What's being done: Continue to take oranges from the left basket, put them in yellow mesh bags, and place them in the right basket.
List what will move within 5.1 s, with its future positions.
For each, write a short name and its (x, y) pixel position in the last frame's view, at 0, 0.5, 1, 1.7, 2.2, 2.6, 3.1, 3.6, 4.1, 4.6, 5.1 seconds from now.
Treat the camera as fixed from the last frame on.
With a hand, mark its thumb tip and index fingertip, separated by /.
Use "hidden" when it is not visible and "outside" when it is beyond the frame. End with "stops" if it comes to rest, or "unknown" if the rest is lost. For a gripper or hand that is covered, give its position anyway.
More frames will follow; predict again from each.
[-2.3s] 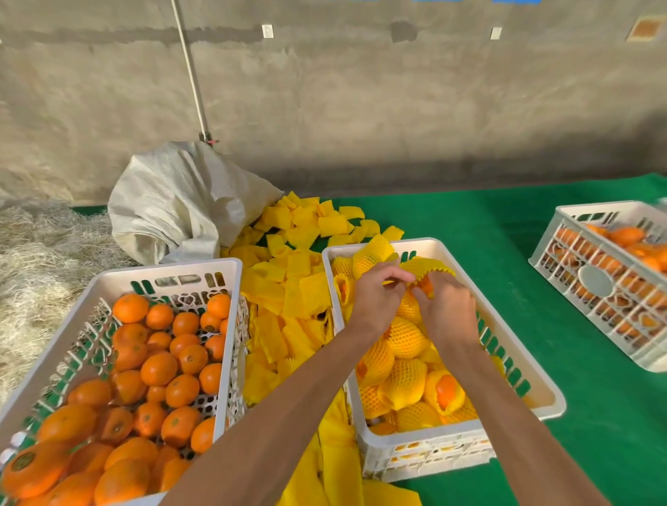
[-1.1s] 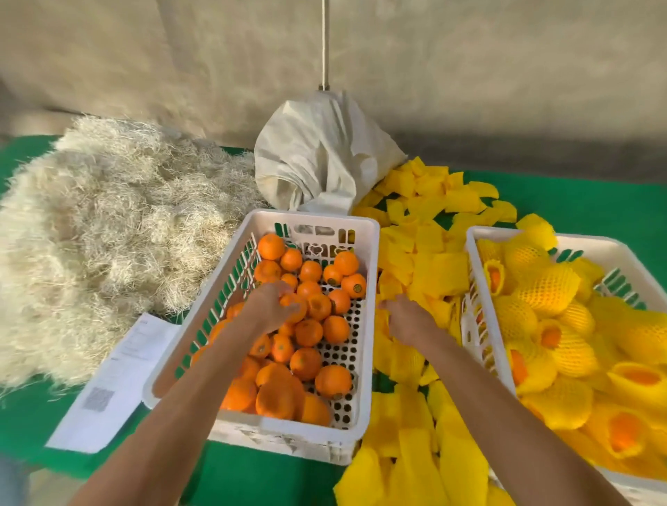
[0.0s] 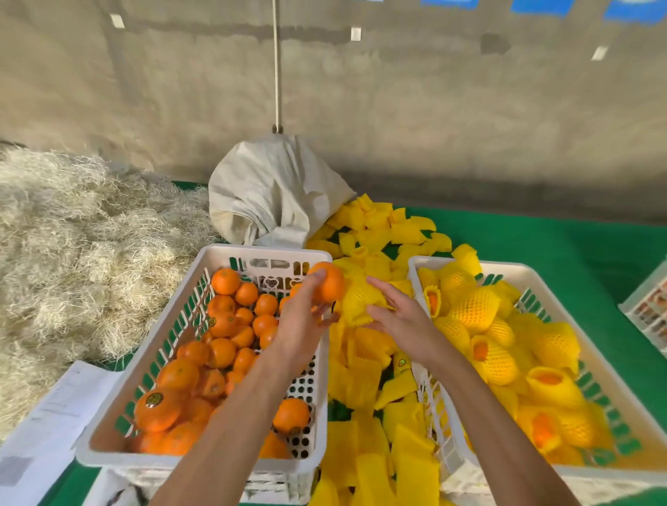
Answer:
orange: (326, 282) (347, 283) (367, 286) (396, 315) (425, 295) (416, 308) (416, 299) (403, 306) (402, 307) (432, 299) (490, 330)
yellow mesh sleeve: (362, 300) (376, 294) (381, 312) (389, 346) (401, 304) (406, 323) (397, 313) (399, 318) (395, 305) (429, 298) (481, 323)
left hand: (325, 274)/(334, 275) (338, 269)/(360, 283) (362, 272)/(367, 279) (408, 328)/(382, 297) (407, 280)/(396, 256) (408, 277)/(402, 282) (386, 294)/(385, 307) (388, 297)/(392, 305) (414, 312)/(396, 276) (447, 295)/(416, 271) (497, 324)/(486, 296)
right hand: (367, 304)/(367, 275) (388, 299)/(394, 295) (386, 326)/(386, 281) (380, 346)/(383, 285) (394, 303)/(418, 267) (384, 319)/(421, 294) (398, 308)/(423, 283) (385, 310)/(398, 297) (422, 302)/(411, 313) (463, 308)/(458, 304) (499, 309)/(493, 316)

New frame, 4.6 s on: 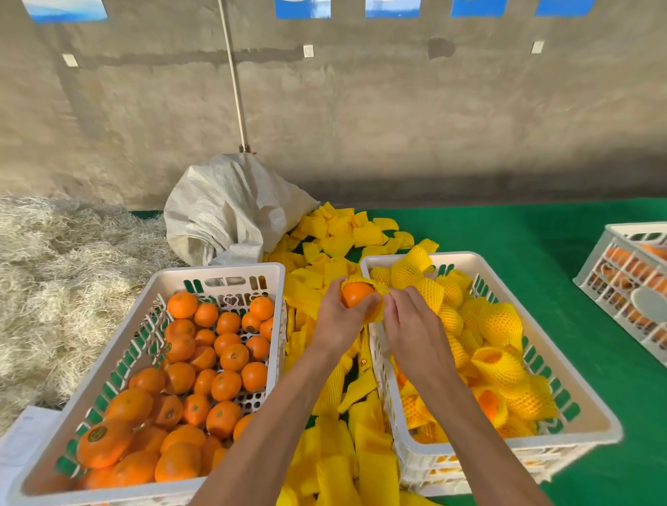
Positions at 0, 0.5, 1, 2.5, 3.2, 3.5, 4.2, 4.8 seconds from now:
orange: (359, 296) (415, 318) (425, 316) (434, 310) hidden hidden hidden hidden
yellow mesh sleeve: (361, 295) (412, 313) (426, 307) (436, 304) hidden hidden hidden hidden
orange: hidden hidden hidden hidden hidden hidden (219, 460) (233, 381)
yellow mesh sleeve: hidden hidden hidden hidden hidden hidden (311, 385) (308, 406)
left hand: (376, 290)/(350, 271) (422, 311)/(413, 286) (429, 293)/(409, 285) (411, 283)/(432, 300) (286, 331)/(292, 332) (248, 424)/(240, 410) (245, 458)/(224, 456) (241, 376)/(232, 358)
right hand: (388, 301)/(387, 298) (425, 298)/(423, 304) (439, 298)/(446, 290) (449, 326)/(460, 304) (331, 360)/(335, 329) (317, 394)/(326, 357) (312, 389)/(325, 400) (319, 417)/(316, 393)

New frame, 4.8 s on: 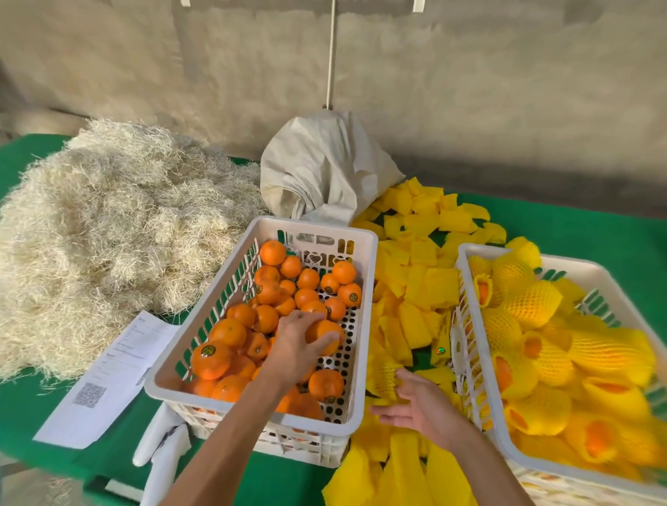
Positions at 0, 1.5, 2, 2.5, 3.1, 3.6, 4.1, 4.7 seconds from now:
orange: (325, 336) (429, 331) (444, 320) (454, 323) (437, 318) (474, 321) (545, 330) hidden
yellow mesh sleeve: (385, 378) (414, 360) (420, 307) (436, 329) (437, 318) (474, 321) (545, 330) hidden
left hand: (336, 333)/(324, 314) (437, 315)/(421, 321) (415, 297)/(430, 289) (429, 301)/(431, 286) (424, 285)/(426, 270) (451, 301)/(453, 286) (536, 298)/(544, 293) (333, 328)/(332, 324)
right hand: (396, 392)/(392, 368) (411, 364)/(415, 297) (421, 345)/(447, 303) (437, 340)/(466, 302) (449, 313)/(448, 303) (486, 313)/(507, 292) (561, 316)/(558, 310) (387, 369)/(382, 349)

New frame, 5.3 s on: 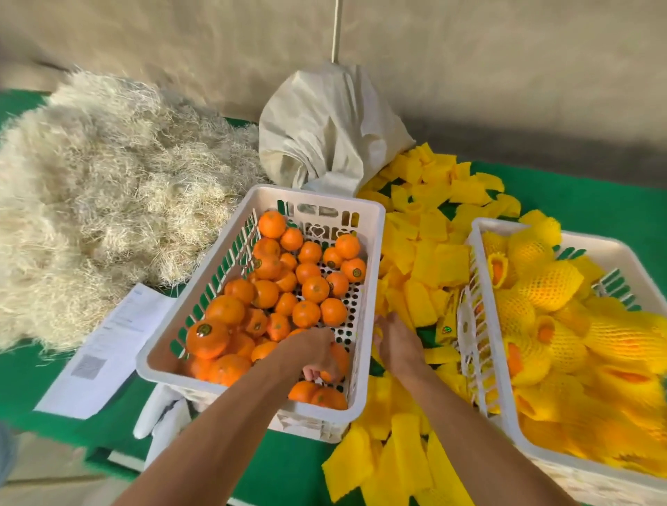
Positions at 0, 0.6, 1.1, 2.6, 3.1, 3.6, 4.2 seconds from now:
orange: (335, 362) (372, 238) (403, 242) (483, 289) (476, 282) (479, 279) (490, 275)
yellow mesh sleeve: (392, 311) (421, 243) (428, 266) (445, 319) (466, 305) (447, 284) (462, 285)
left hand: (337, 377)/(333, 340) (359, 217)/(378, 241) (391, 222)/(392, 240) (489, 291)/(466, 270) (479, 302)/(457, 264) (458, 305)/(458, 251) (452, 257)/(445, 261)
right hand: (377, 332)/(376, 320) (451, 239)/(452, 246) (462, 264)/(455, 258) (444, 317)/(452, 296) (445, 311)/(469, 289) (469, 275)/(459, 268) (481, 260)/(471, 253)

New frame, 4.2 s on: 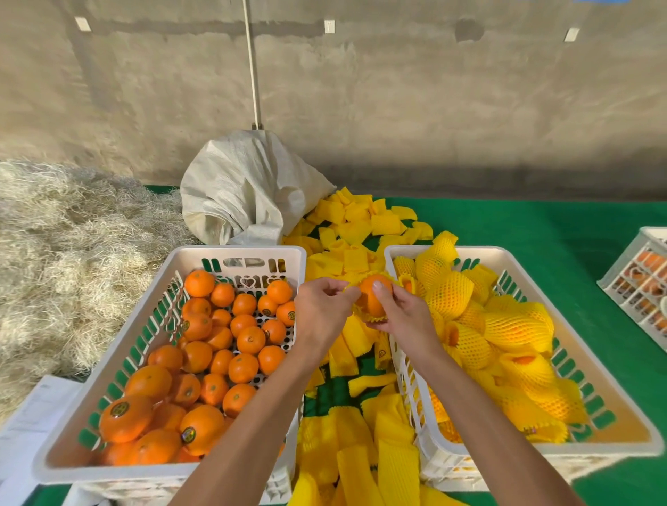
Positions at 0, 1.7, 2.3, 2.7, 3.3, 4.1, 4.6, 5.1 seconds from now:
orange with sticker: (203, 429) (203, 429) (203, 429) (199, 416) (302, 336) (327, 343) (324, 361) (345, 306)
yellow mesh sleeve: hidden hidden (334, 348) (344, 354) (348, 316) (377, 310) (371, 333) (352, 351)
left hand: (354, 286)/(350, 290) (323, 306)/(322, 301) unknown
right hand: (378, 283)/(373, 279) (410, 317)/(387, 306) (350, 386)/(343, 362) (340, 358)/(341, 347) (360, 303)/(364, 309) (397, 323)/(400, 331) (381, 335)/(362, 324) (343, 357)/(367, 332)

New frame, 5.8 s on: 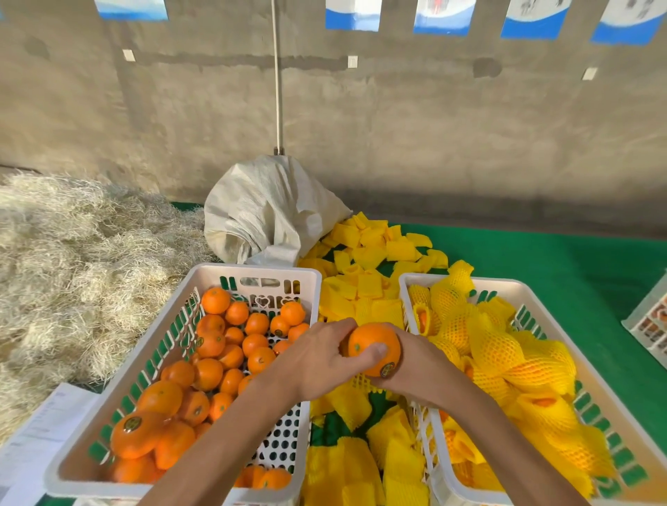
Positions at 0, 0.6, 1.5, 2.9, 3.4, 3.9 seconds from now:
orange with sticker: (374, 349) (377, 337) (380, 336) hidden hidden hidden
yellow mesh sleeve: (362, 379) (362, 345) (376, 331) hidden hidden hidden
orange: (248, 423) (248, 423) (248, 423) (248, 423) (253, 406) (258, 387)
left hand: (383, 344)/(350, 355) (387, 354)/(366, 315) (386, 338)/(355, 305) unknown
right hand: (360, 378)/(369, 325) (362, 365)/(382, 319) (372, 356)/(389, 312) (333, 364)/(332, 351) (335, 406)/(333, 383) (352, 383)/(355, 368)

